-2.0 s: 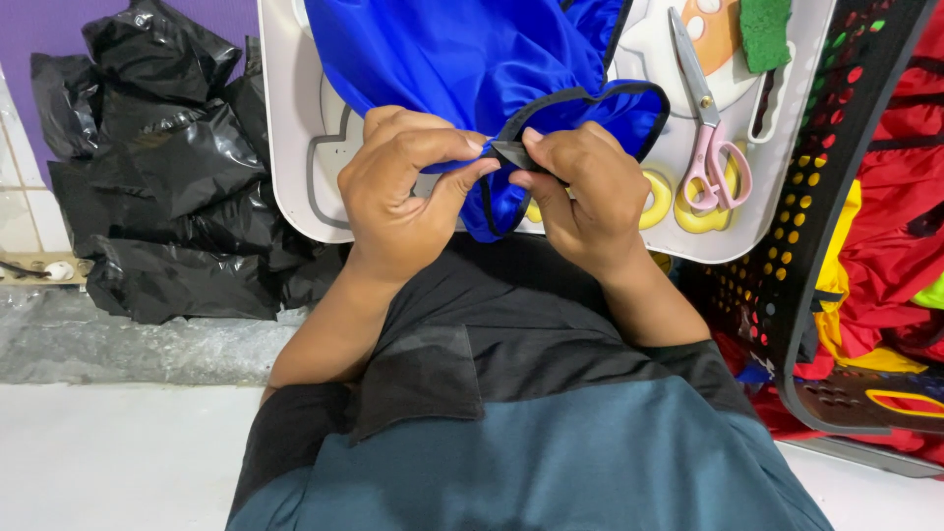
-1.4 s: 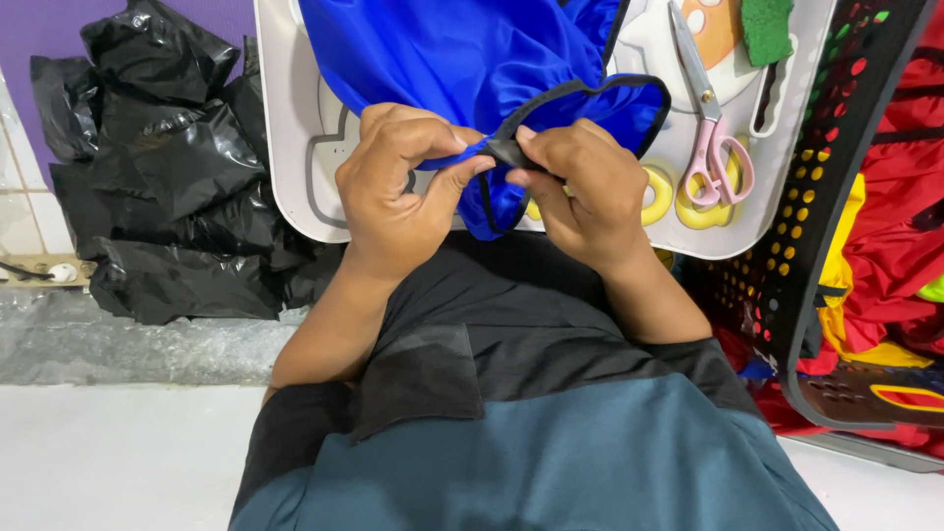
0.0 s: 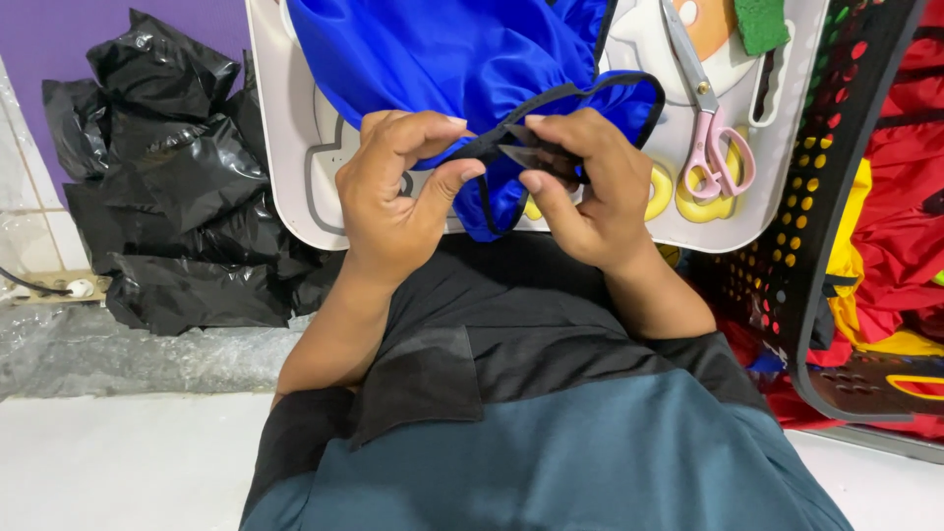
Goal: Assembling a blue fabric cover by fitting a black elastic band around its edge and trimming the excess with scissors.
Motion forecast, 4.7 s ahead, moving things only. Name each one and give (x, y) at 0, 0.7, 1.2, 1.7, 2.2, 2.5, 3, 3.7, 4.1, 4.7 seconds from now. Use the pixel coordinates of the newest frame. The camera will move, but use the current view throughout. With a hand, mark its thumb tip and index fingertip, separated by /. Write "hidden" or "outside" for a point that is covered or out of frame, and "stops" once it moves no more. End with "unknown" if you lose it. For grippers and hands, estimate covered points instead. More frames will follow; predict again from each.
blue fabric cover with black elastic edge: (465, 74) (455, 64) (469, 51) (455, 49) (427, 65) (425, 63) (426, 63) (440, 71) stops
pink-handled scissors: (705, 106) (705, 106) (705, 106) (706, 105) (715, 105) (746, 117) (588, 152) (574, 165) (579, 163) (576, 171)
small black thread snips: (543, 159) (572, 139) (650, 145) (649, 170) stops
left hand: (478, 160)/(458, 129) (449, 132)/(446, 112) (427, 116)/(422, 104) (462, 118)/(438, 90) (445, 120)/(418, 132) (439, 130)/(409, 135) (473, 143)/(454, 135) (470, 149)/(455, 144) (476, 155)/(460, 149) (474, 151)/(464, 150)
right hand: (527, 170)/(536, 127) (565, 143)/(581, 97) (645, 150)/(661, 130) (715, 166)/(731, 152) (724, 176)/(732, 157) (715, 189)/(716, 161) (561, 244)/(604, 180) (606, 203)/(617, 194) (592, 191)/(621, 189) (572, 211)/(611, 190)

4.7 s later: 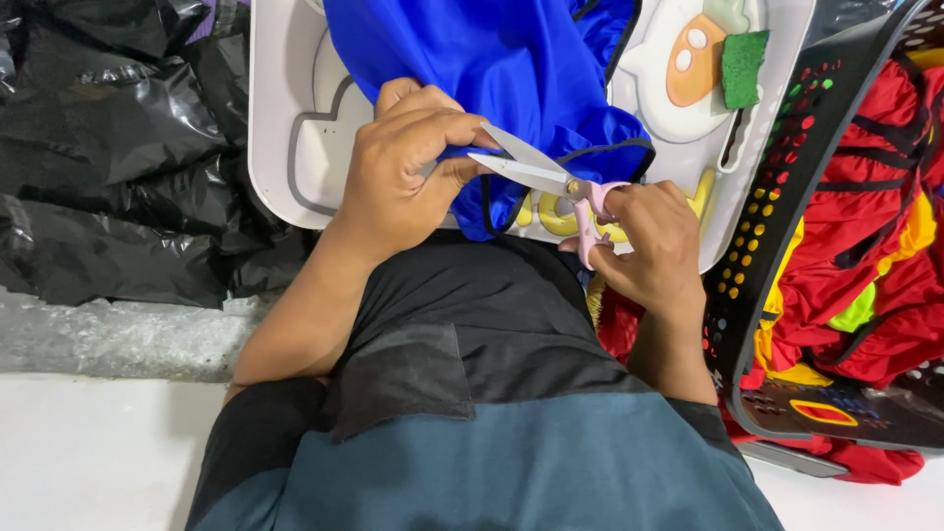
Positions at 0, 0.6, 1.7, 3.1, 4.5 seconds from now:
blue fabric cover with black elastic edge: (487, 71) (489, 73) (507, 73) stops
pink-handled scissors: (578, 189) (579, 189) (696, 140) (579, 193) (731, 158)
left hand: (501, 153)/(492, 150) (500, 155)/(493, 150) (467, 111)/(479, 116) (486, 141)/(459, 131) (452, 113)/(453, 112)
right hand: (565, 227)/(605, 212) (570, 217)/(610, 214) (646, 187)/(677, 177) (589, 245)/(617, 231) (702, 213)/(724, 201)

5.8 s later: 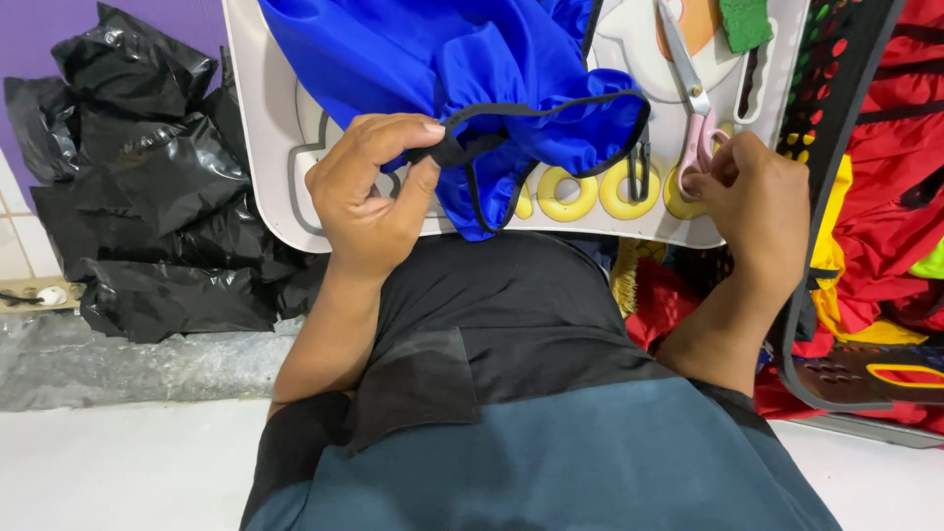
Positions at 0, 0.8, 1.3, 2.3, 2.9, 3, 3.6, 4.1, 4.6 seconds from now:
blue fabric cover with black elastic edge: (450, 71) (464, 79) (461, 89) (471, 92) (473, 103) (474, 103) (481, 99) (470, 99) (479, 101)
left hand: (433, 150)/(434, 136) (492, 172)/(490, 176) (468, 164)/(479, 167) (486, 162)/(492, 172) (473, 156)/(482, 180) (472, 155)/(481, 179) (500, 191)/(478, 185) (478, 174)/(470, 163) (486, 172)/(486, 164)
right hand: (701, 177)/(726, 179) (523, 138)/(510, 131) (508, 166)/(506, 131) (542, 155)/(529, 162) (518, 165)/(509, 157) (517, 162)/(509, 157) (508, 173)/(506, 181) (709, 140)/(718, 137) (700, 176)/(719, 150)

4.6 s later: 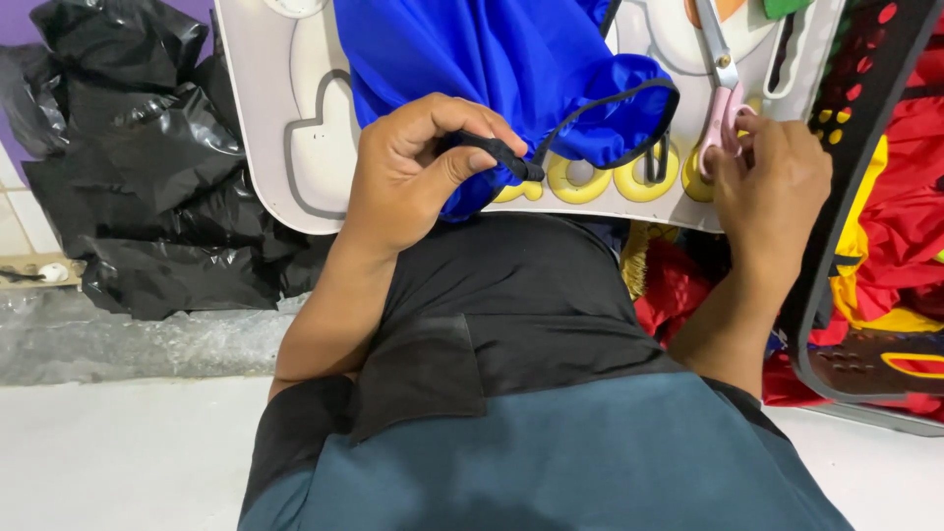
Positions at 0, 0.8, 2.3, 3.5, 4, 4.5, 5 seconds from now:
pink-handled scissors: (726, 80) (614, 176) (602, 173) (597, 173) (649, 157) (605, 166) (617, 166)
left hand: (496, 152)/(496, 142) (486, 146)/(489, 135) (474, 146)/(490, 134) (482, 152)/(492, 140) (485, 144)/(491, 135) (483, 137)/(483, 130) (475, 141)/(480, 129)
right hand: (723, 154)/(745, 125) (591, 232)/(622, 195) (607, 199)/(647, 196) (610, 189)/(639, 187) (614, 201)/(659, 175) (630, 177)/(650, 182) (594, 204)/(644, 179)

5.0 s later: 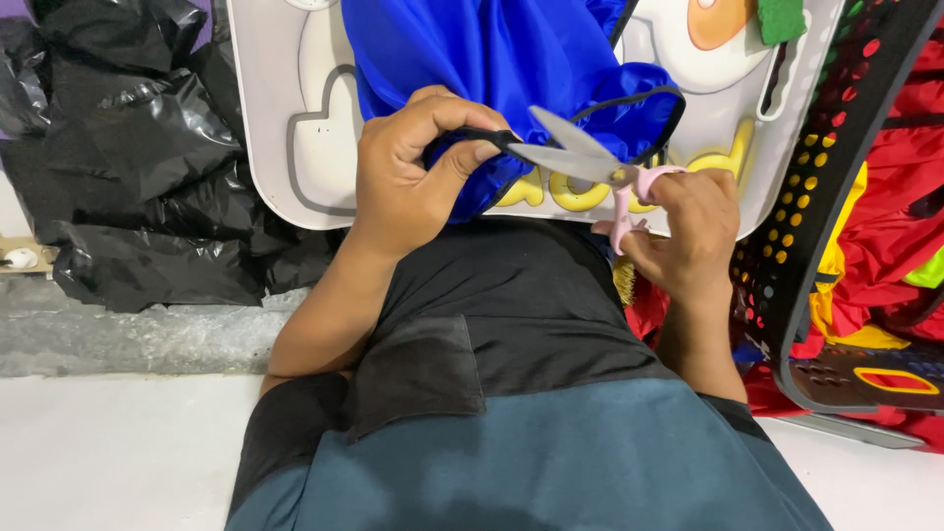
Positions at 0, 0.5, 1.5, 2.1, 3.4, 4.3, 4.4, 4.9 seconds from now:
blue fabric cover with black elastic edge: (496, 71) (509, 51) (497, 39) (473, 41) (409, 67) (408, 80) (408, 79) (418, 77)
pink-handled scissors: (622, 176) (737, 113) (728, 108) stops
left hand: (494, 141)/(499, 130) (478, 128)/(473, 118) (491, 126)/(533, 130) (384, 91)/(392, 105) (348, 110)/(348, 145) (350, 123)/(347, 158) (349, 123)/(349, 159) (411, 126)/(412, 139)
right hand: (596, 211)/(646, 190) (679, 170)/(719, 168) (653, 155)/(685, 133) (586, 94)/(585, 115) (559, 89)/(555, 97) (582, 89)/(578, 107) (584, 87)/(580, 106) (546, 97)/(541, 104)

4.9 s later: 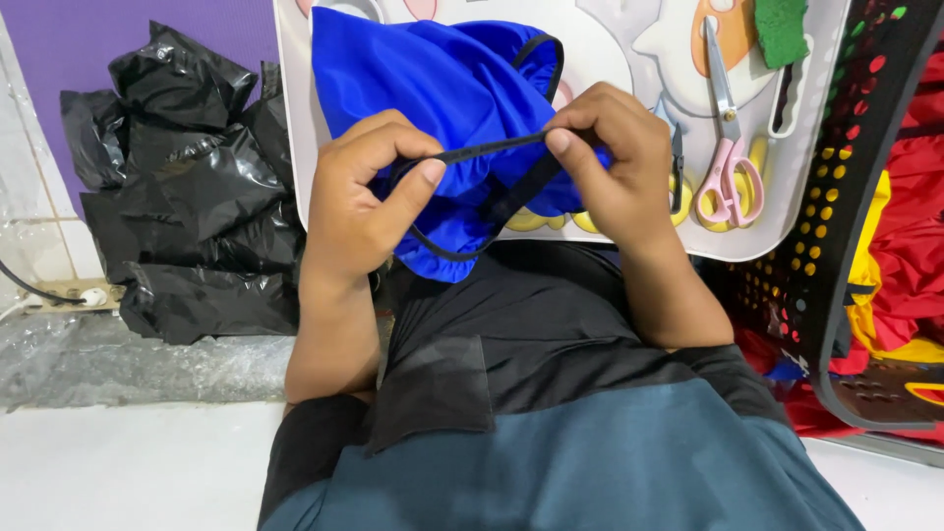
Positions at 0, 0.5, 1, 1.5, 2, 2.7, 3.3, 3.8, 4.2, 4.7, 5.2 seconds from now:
blue fabric cover with black elastic edge: (443, 118) (461, 109) (457, 93) (456, 104) (459, 107) (455, 111) (460, 82) (483, 77) (484, 82) (477, 91) (486, 108)
left hand: (438, 160)/(438, 171) (450, 147)/(459, 151) (342, 137)/(354, 160) (368, 141)/(375, 169) (362, 139)/(371, 168) (384, 139)/(385, 170) (467, 169)/(492, 171) (326, 121)/(385, 141) (372, 148)/(385, 164) (381, 152)/(390, 139) (340, 153)/(332, 192)
right hand: (556, 127)/(552, 133) (554, 127)/(550, 131) (607, 97)/(613, 107) (609, 89)/(609, 113) (618, 87)/(617, 113) (605, 90)/(608, 117) (519, 158)/(526, 150) (637, 135)/(635, 149) (616, 119)/(612, 110) (613, 111)/(598, 104) (643, 65)/(629, 91)

